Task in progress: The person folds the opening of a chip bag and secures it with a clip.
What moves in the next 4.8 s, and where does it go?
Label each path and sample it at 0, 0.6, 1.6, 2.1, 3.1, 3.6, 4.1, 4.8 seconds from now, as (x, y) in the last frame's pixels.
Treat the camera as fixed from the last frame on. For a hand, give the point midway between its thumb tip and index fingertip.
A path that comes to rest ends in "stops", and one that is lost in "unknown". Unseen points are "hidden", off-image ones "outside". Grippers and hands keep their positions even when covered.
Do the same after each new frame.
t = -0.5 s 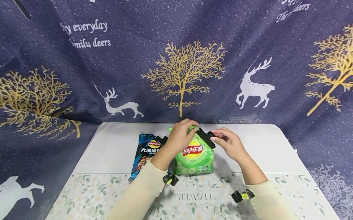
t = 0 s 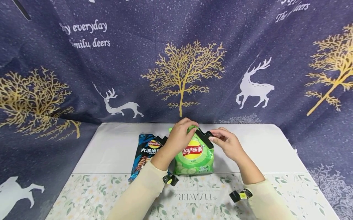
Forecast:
left hand: (198, 128) (198, 127) (189, 122) (181, 122) (174, 133) (176, 135) (178, 137) (179, 139)

